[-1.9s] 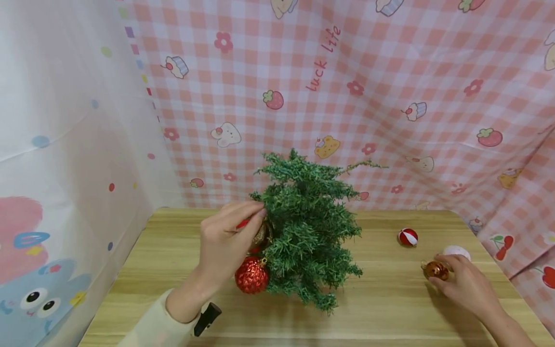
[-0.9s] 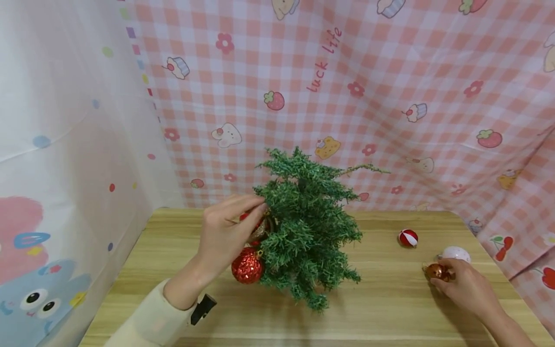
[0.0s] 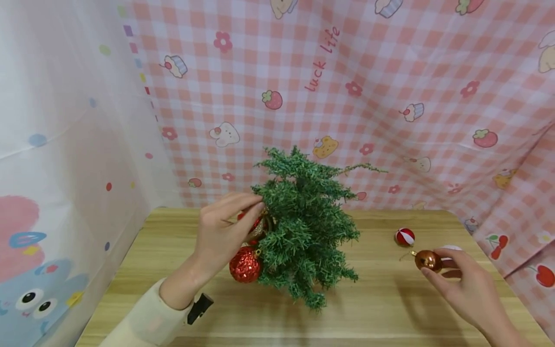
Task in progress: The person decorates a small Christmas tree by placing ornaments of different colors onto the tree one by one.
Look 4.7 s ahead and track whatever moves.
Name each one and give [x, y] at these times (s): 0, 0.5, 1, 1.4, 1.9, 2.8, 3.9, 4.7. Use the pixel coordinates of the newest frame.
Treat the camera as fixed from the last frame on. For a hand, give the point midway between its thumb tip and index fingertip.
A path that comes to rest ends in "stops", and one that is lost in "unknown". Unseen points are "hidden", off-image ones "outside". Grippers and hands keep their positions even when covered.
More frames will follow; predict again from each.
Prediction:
shiny copper ball ornament: [427, 261] [419, 264] [403, 269] [390, 280] [373, 295] [360, 305] [312, 333] [322, 328]
left hand: [263, 203] [263, 202] [257, 209] [276, 247] [317, 292] [327, 299] [319, 294] [314, 297]
right hand: [418, 257] [411, 262] [397, 267] [384, 274] [370, 289] [359, 299] [335, 306] [317, 303]

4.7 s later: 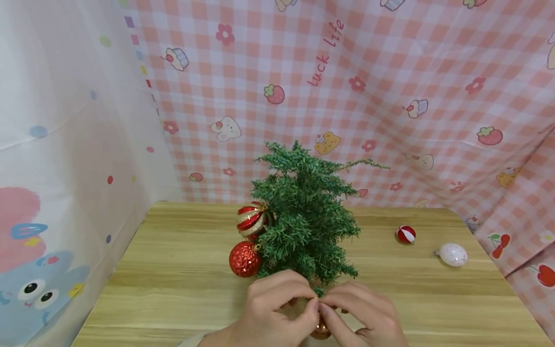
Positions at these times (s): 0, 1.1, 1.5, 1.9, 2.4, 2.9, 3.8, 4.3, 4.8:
shiny copper ball ornament: [320, 324] [305, 301] [305, 300] [305, 304] [302, 311] stops
left hand: [313, 293] [304, 259] [304, 257] [303, 260] [303, 263] [298, 256] [300, 233] [303, 225] [295, 219]
right hand: [316, 298] [316, 265] [315, 261] [314, 264] [315, 269] [327, 269] [372, 250] [395, 243] [413, 237]

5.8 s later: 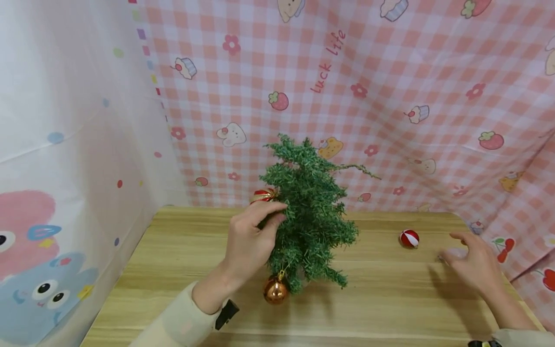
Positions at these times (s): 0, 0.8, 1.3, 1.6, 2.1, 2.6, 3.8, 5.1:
white speckled ball ornament: [455, 256] [457, 258] [454, 255] [450, 252] [437, 250] [424, 246] [398, 264] [350, 272]
left hand: [286, 209] [282, 203] [280, 202] [279, 200] [279, 198] [282, 197] [287, 200] [315, 256]
right hand: [435, 238] [442, 251] [442, 249] [438, 245] [426, 244] [416, 242] [394, 257] [351, 269]

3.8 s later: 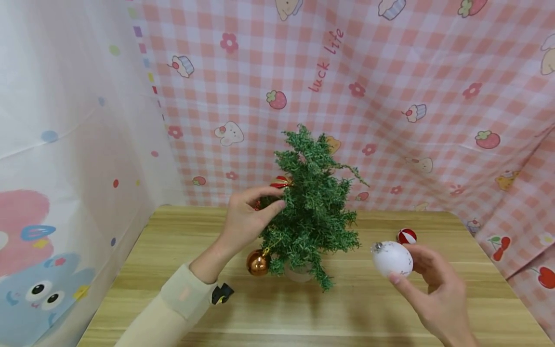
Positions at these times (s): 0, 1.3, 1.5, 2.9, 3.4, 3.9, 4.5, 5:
white speckled ball ornament: [394, 260] [349, 271] [345, 273] [299, 284] [319, 305] [320, 294] [308, 278] [302, 276]
left hand: [284, 198] [312, 255] [316, 260] [316, 265] [317, 272] [310, 269] [303, 254] [298, 247]
right hand: [391, 256] [348, 268] [344, 268] [327, 276] [316, 277] [319, 271] [310, 253] [306, 246]

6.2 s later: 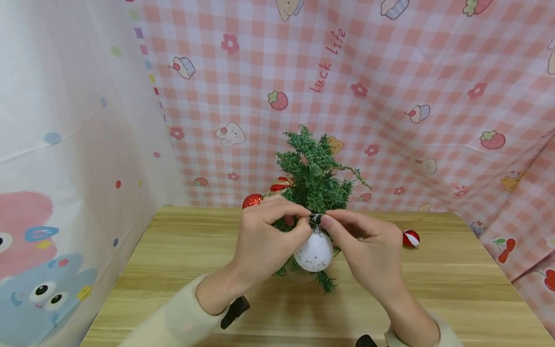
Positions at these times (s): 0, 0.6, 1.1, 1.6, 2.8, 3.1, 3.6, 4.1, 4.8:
white speckled ball ornament: [313, 251] [313, 239] [314, 236] [317, 242] [328, 257] stops
left hand: [305, 216] [305, 204] [306, 203] [309, 209] [309, 211] [308, 210] [306, 210] [303, 209] [304, 238]
right hand: [321, 218] [319, 206] [320, 203] [321, 210] [322, 214] [323, 213] [332, 214] [358, 214] [381, 226]

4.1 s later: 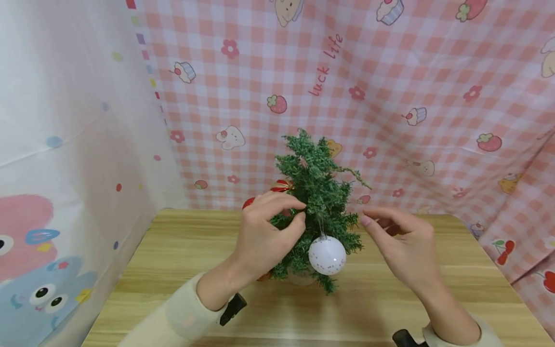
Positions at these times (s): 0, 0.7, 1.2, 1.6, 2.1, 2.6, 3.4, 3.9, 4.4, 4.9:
small red and white ornament: [408, 241] [408, 241] [408, 241] [408, 241] [408, 240] [410, 241] [412, 254] [412, 253] [415, 254] [409, 254]
left hand: [302, 210] [303, 239] [305, 244] [308, 244] [304, 244] [296, 244] [284, 241] [277, 240] [270, 237] [261, 230]
right hand: [357, 215] [380, 228] [388, 231] [394, 231] [395, 233] [399, 237] [407, 235] [400, 251] [407, 253] [400, 252]

